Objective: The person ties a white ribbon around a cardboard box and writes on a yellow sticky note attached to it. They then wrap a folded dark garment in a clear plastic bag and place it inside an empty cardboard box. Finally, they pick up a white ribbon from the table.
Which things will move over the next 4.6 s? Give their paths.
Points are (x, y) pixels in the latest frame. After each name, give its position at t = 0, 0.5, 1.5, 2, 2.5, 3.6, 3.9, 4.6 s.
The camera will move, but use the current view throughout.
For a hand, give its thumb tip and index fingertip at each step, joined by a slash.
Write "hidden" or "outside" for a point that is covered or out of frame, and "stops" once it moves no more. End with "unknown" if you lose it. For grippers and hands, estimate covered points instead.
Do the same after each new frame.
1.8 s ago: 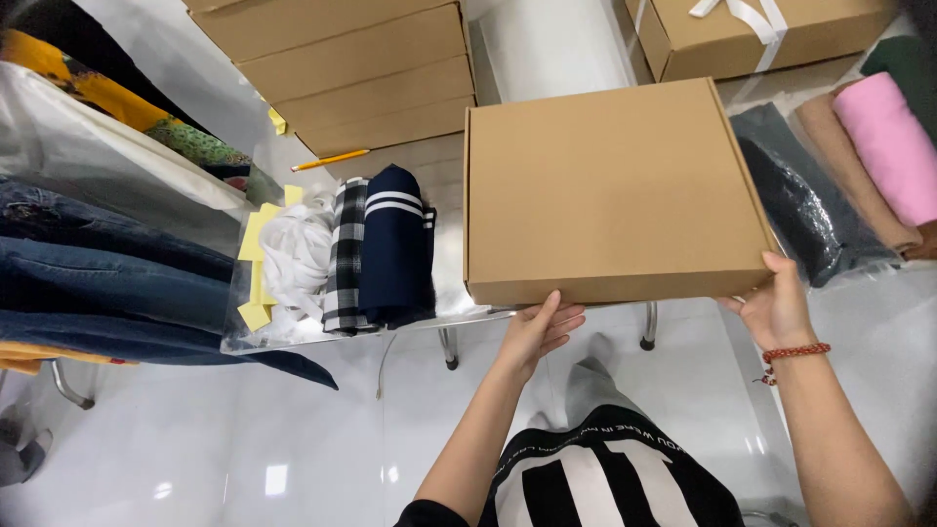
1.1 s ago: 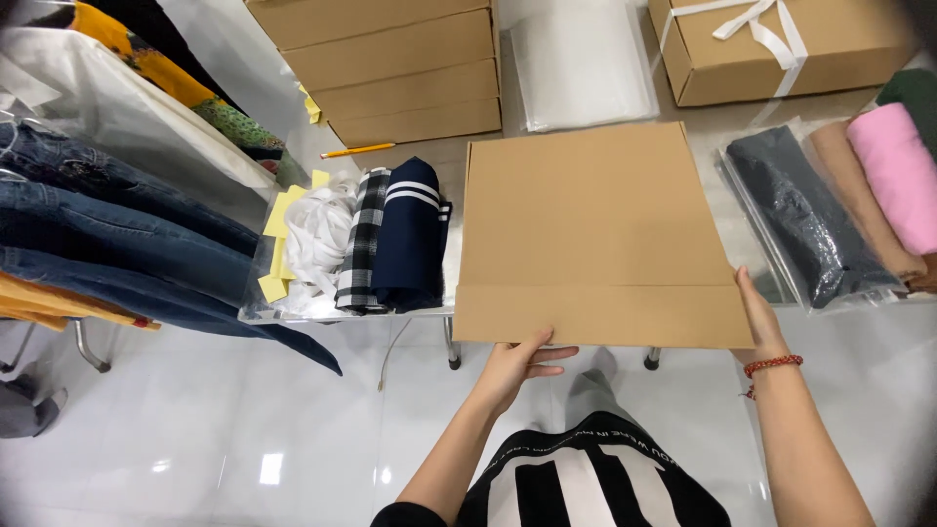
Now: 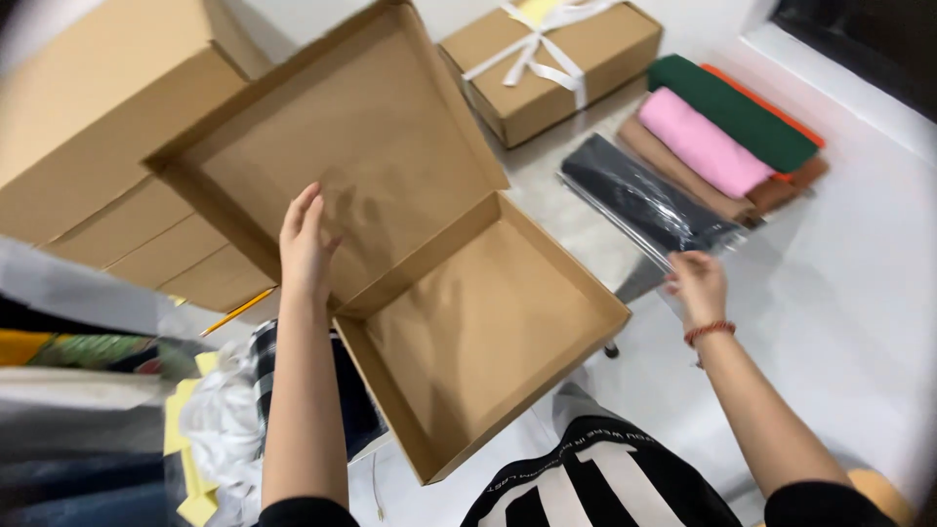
cardboard box with hinged lid: (439, 285) (448, 292) (448, 292) (448, 292) (448, 292) (458, 291) (457, 286) (463, 292)
dark garment in clear plastic bag: (644, 202) (640, 209) (619, 195) (602, 202) (621, 254) (447, 309) stops
left hand: (319, 196)/(317, 183) (374, 240)/(377, 226) (422, 310)/(429, 300) (428, 312)/(454, 297) (426, 313)/(460, 300) (366, 379)/(362, 362) (382, 410)/(357, 392) (381, 413)/(358, 391)
right hand: (670, 253)/(675, 253) (728, 211)/(731, 250) (687, 200)/(691, 191) (709, 189)/(703, 164) (738, 226)/(736, 223) (488, 139)/(479, 139) (455, 164)/(446, 147) (493, 196)/(490, 171)

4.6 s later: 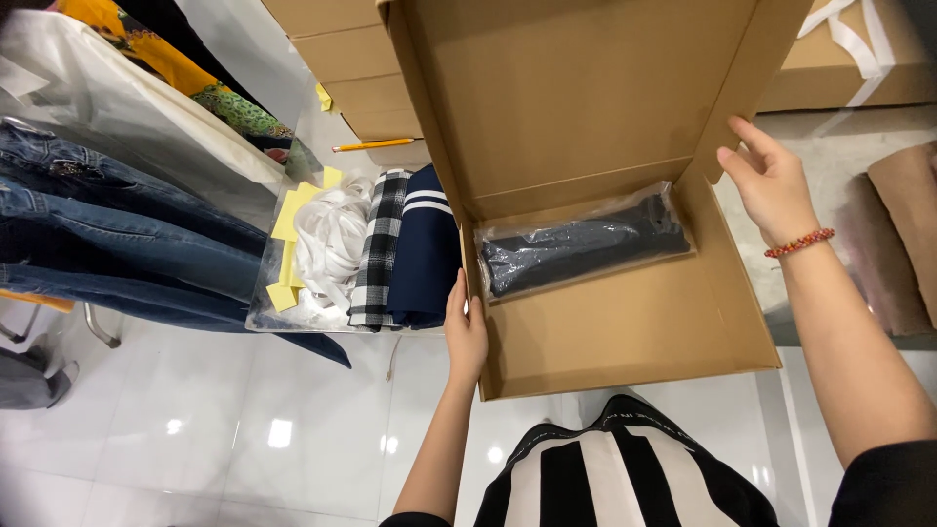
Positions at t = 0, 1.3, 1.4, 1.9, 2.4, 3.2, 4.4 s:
cardboard box with hinged lid: (600, 234) (613, 274) (613, 277) (646, 263) (663, 154) (669, 219) (605, 228)
left hand: (472, 300)/(460, 271) (500, 344)/(470, 310) (500, 345)/(473, 312) (481, 311)/(476, 275) (437, 166)/(452, 146) (538, 282)/(519, 243) (397, 344)/(392, 330)
right hand: (721, 151)/(731, 122) (813, 387)/(794, 357) (816, 354)/(806, 328) (875, 255)/(814, 235) outside/(869, 115) (860, 258)/(852, 248) (414, 312)/(404, 289)

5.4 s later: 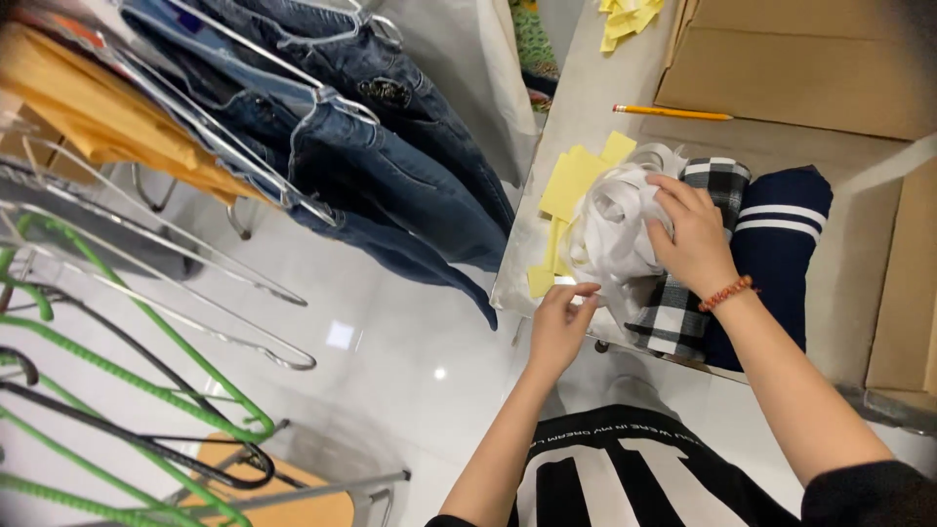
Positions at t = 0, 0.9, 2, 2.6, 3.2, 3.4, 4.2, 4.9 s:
white ribbon: hidden (559, 334) (560, 310) (550, 342) (539, 410) (561, 407) outside outside
left hand: (595, 299)/(597, 288) (565, 322)/(573, 297) (546, 310)/(555, 311) (550, 290)/(601, 307) (537, 512)/(547, 500) (549, 522)/(499, 459) outside outside
right hand: (652, 221)/(651, 204) (650, 316)/(625, 316) (588, 300)/(560, 300) (539, 396)/(538, 443) (576, 286)/(540, 302) (555, 323)/(529, 334) (563, 434)/(549, 414) outside

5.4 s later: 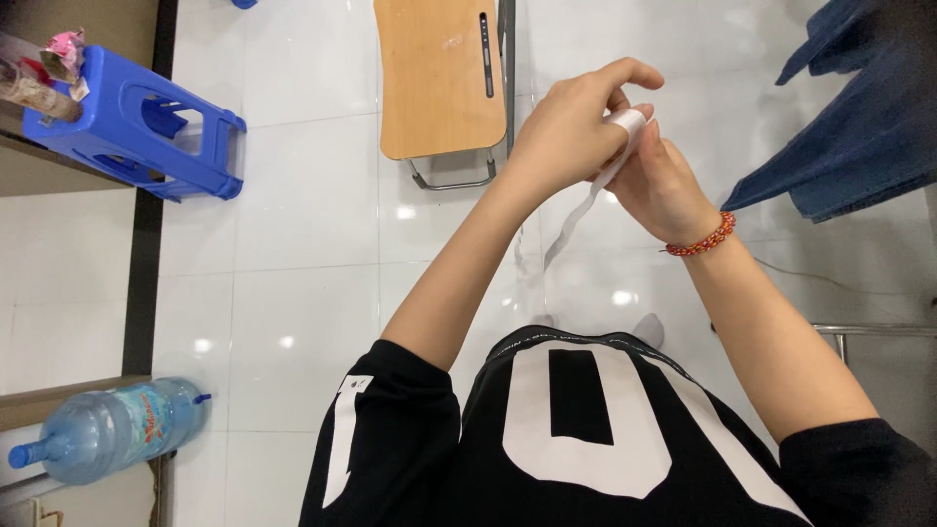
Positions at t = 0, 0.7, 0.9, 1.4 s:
white ribbon: (600, 176) (709, 179) (769, 243) outside
left hand: (632, 113)/(658, 90) (748, 181)/(722, 198) (796, 245)/(777, 259) outside/(934, 411)
right hand: (649, 123)/(598, 141) (753, 182)/(723, 172) (786, 227)/(766, 232) outside/(906, 447)

